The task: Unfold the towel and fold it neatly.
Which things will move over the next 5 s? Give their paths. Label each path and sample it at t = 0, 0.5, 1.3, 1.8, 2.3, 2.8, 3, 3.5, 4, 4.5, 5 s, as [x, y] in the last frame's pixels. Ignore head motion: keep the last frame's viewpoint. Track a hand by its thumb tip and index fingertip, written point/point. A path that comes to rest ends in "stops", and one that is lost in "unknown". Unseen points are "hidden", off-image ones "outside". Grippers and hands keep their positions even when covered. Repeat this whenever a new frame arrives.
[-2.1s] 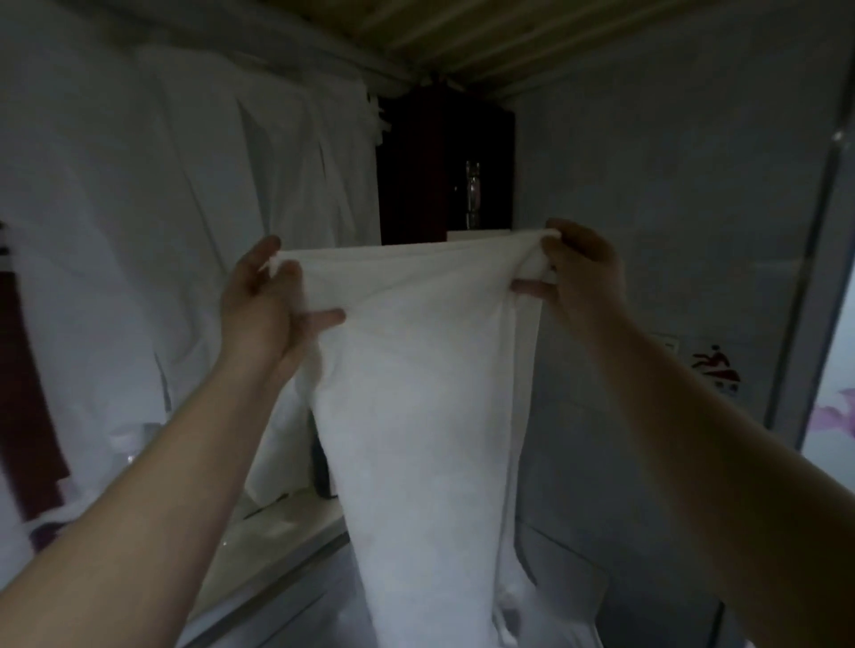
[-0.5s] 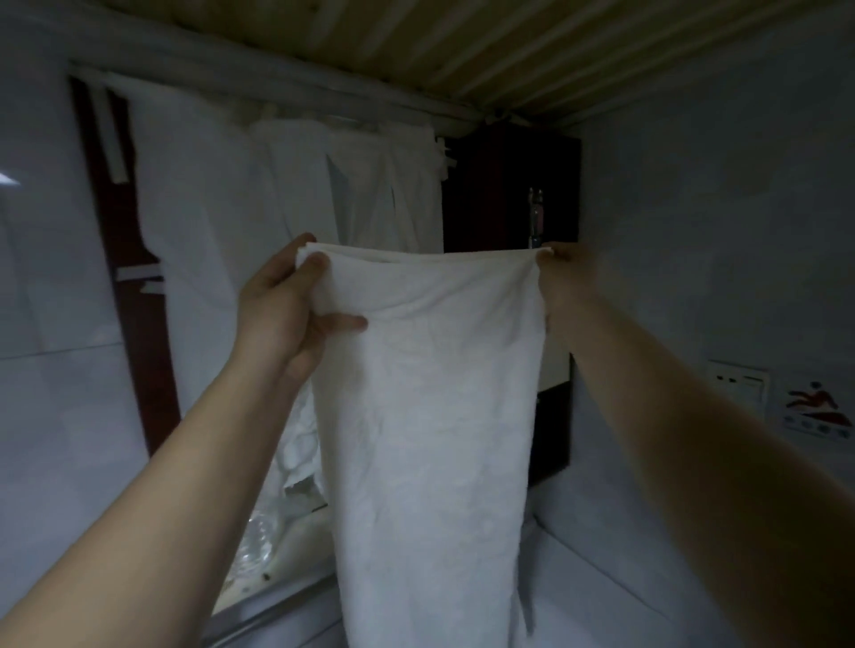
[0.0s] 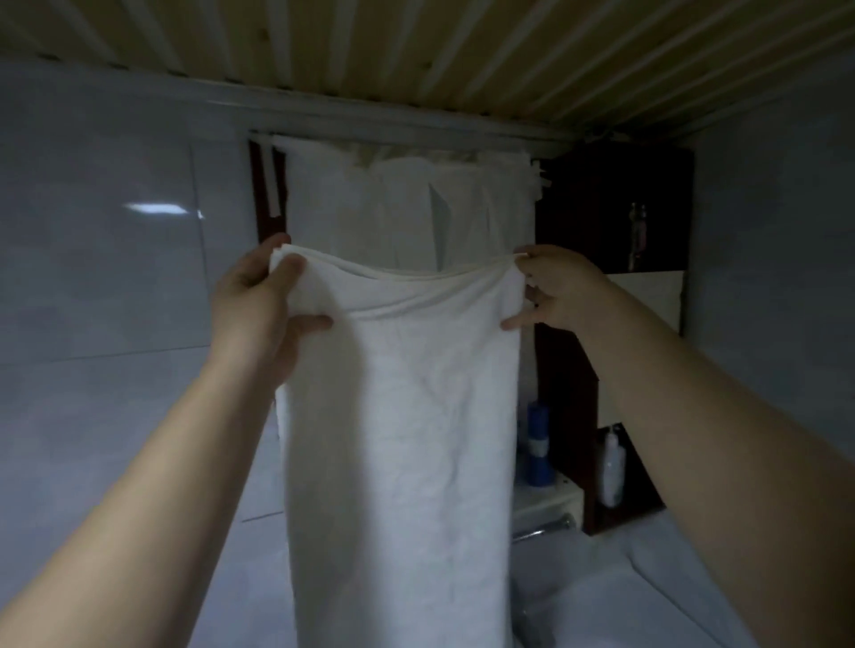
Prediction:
plain white towel: [401, 454] [344, 469] [333, 526] [346, 599] outside outside outside outside outside outside outside
left hand: [295, 258]/[291, 238] [210, 276]/[200, 256] [207, 350]/[200, 331] [175, 433]/[160, 410] outside outside outside outside outside outside outside
right hand: [507, 266]/[505, 258] [446, 265]/[442, 255] [446, 324]/[443, 313] [491, 389]/[481, 380] [535, 574]/[525, 574] outside outside outside outside outside outside

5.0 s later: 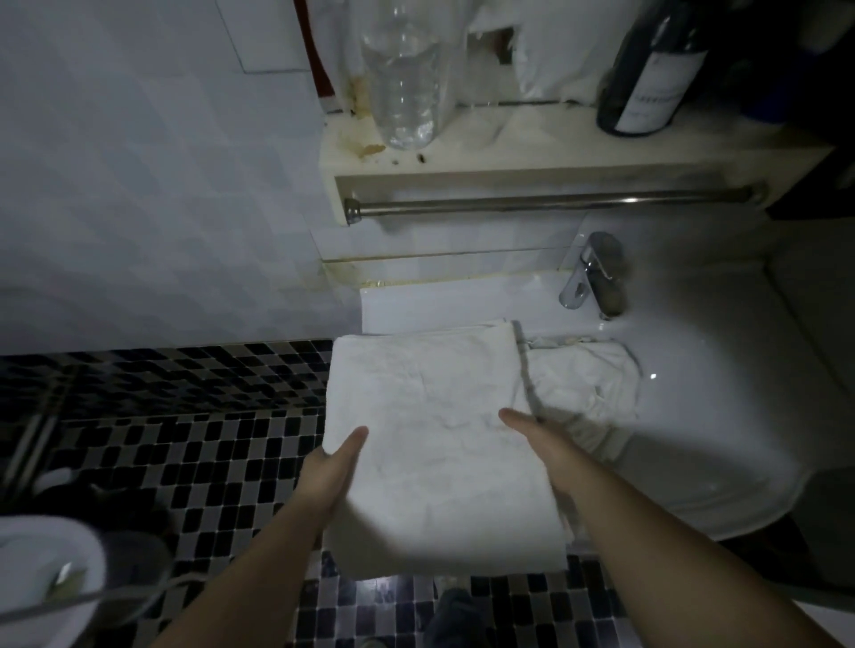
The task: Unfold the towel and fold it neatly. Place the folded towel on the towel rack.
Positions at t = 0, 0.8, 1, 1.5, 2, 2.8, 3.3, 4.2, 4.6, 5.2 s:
plain white towel: [438, 452] [470, 313] [487, 338] [551, 483] outside hidden hidden hidden hidden hidden
left hand: [365, 431]/[355, 441] [368, 279]/[361, 293] [400, 272]/[387, 282] [528, 331]/[506, 338] outside unknown
right hand: [495, 413]/[500, 417] [567, 278]/[566, 262] [604, 310]/[606, 306] [773, 580]/[797, 637] outside unknown

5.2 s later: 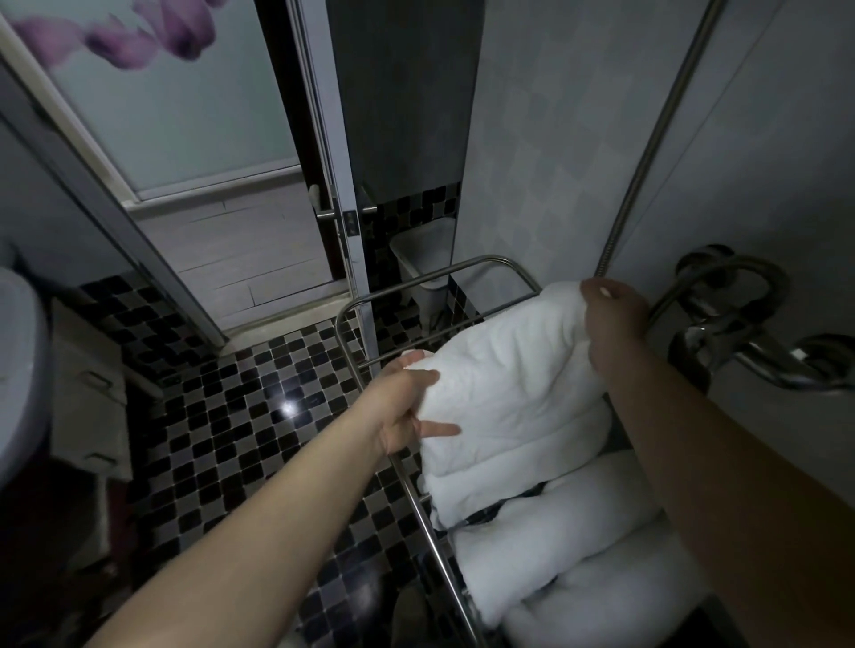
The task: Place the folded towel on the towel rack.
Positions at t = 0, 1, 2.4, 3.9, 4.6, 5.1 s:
plain white towel: [508, 374] [475, 387] [475, 390] [476, 408] [476, 393] [476, 398]
left hand: [441, 379]/[436, 360] [423, 420]/[407, 396] [404, 393]/[394, 384] [449, 417]/[418, 411] [440, 419]/[423, 395] [449, 358]/[432, 377]
right hand: [587, 282]/[586, 279] [548, 336]/[544, 332] [556, 333]/[551, 328] [527, 377]/[520, 366] [538, 366]/[522, 351] [526, 350]/[520, 350]

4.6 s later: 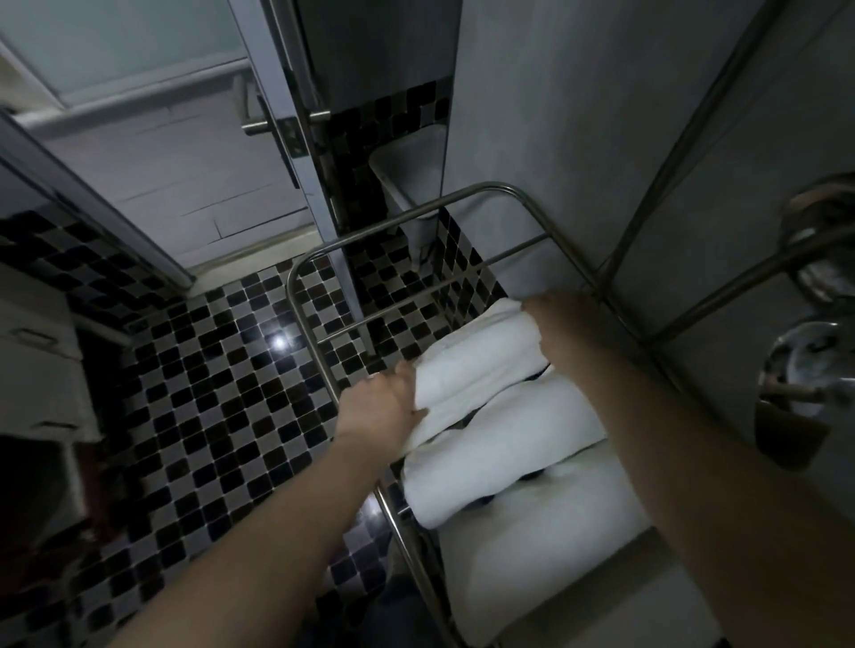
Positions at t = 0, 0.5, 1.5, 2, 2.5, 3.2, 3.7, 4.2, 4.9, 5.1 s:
left hand: [425, 403]/[403, 373] [434, 333]/[414, 348] [364, 343]/[358, 348] [447, 335]/[428, 336] [439, 433]/[437, 396] [442, 435]/[439, 433] [457, 426]/[461, 422] [464, 496]/[453, 453] [382, 386]/[384, 346] [268, 348]/[270, 312]
right hand: [549, 332]/[529, 311] [535, 311]/[526, 309] [514, 262]/[524, 269] [498, 282]/[503, 303] [560, 324]/[575, 299] [559, 366]/[568, 353] [564, 358]/[574, 346] [562, 365]/[577, 378] [449, 325]/[452, 301] [339, 293]/[343, 268]

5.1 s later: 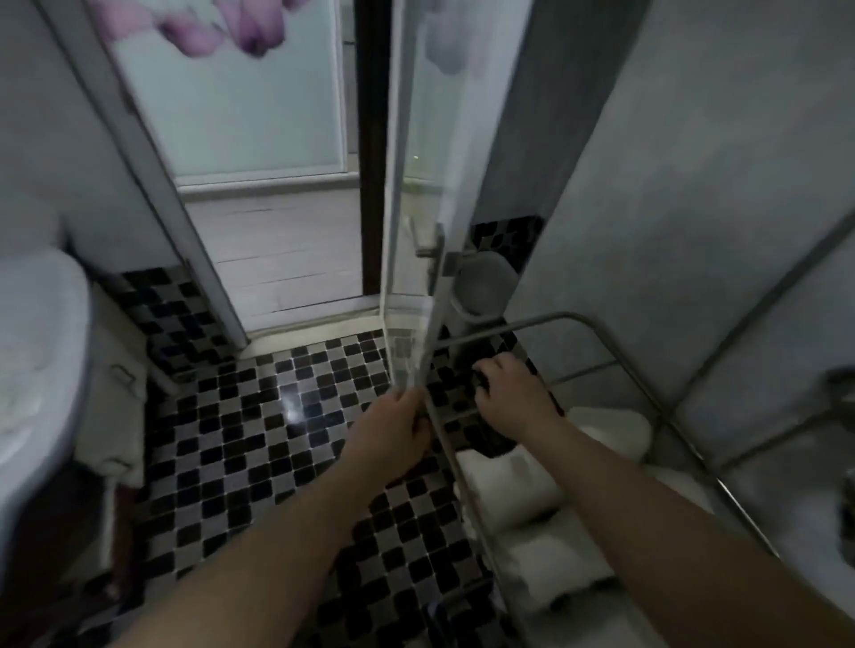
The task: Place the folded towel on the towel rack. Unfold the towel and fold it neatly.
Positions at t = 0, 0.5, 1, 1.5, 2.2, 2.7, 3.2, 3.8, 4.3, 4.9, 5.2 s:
white towel with orange emblem: [16, 394] [16, 394] [16, 394] outside [7, 465] [8, 454] outside outside outside outside outside
left hand: [427, 418]/[427, 389] [122, 348]/[127, 327] outside outside outside outside outside outside outside outside outside
right hand: [479, 383]/[477, 364] [182, 321]/[190, 314] outside outside outside [15, 370]/[1, 371] [25, 349]/outside outside outside outside outside

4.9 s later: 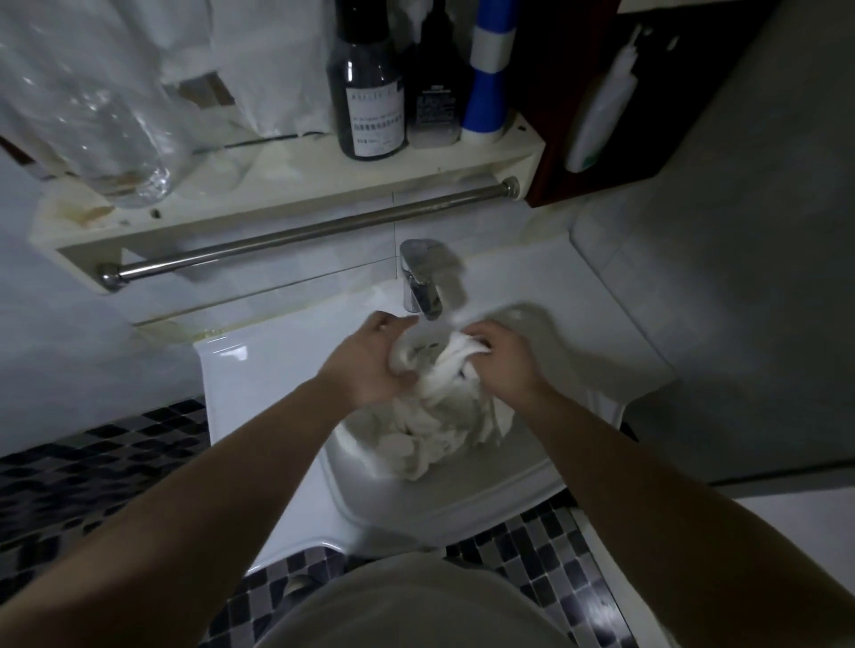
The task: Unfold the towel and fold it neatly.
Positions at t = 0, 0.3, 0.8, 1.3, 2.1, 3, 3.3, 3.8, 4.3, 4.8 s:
white towel with orange emblem: [427, 405] [417, 402] [411, 404] [419, 409] [435, 398] [453, 377] [459, 378] [463, 394] [456, 401] [457, 398]
left hand: [415, 377]/[414, 321] [379, 338]/[391, 327] [355, 373]/[360, 330] [392, 374]/[402, 350] [436, 339]/[445, 330] [436, 341]/[473, 327] [455, 370]/[451, 354] [456, 354]/[467, 368] [470, 352]/[473, 347] [456, 340]/[462, 347]
right hand: [476, 355]/[464, 337] [471, 348]/[466, 345] [438, 371]/[441, 343] [435, 355]/[445, 358] [444, 348]/[453, 339] [516, 291]/[510, 294] [518, 326]/[516, 316] [478, 351]/[474, 350] [464, 359]/[456, 352] [469, 369]/[456, 357]

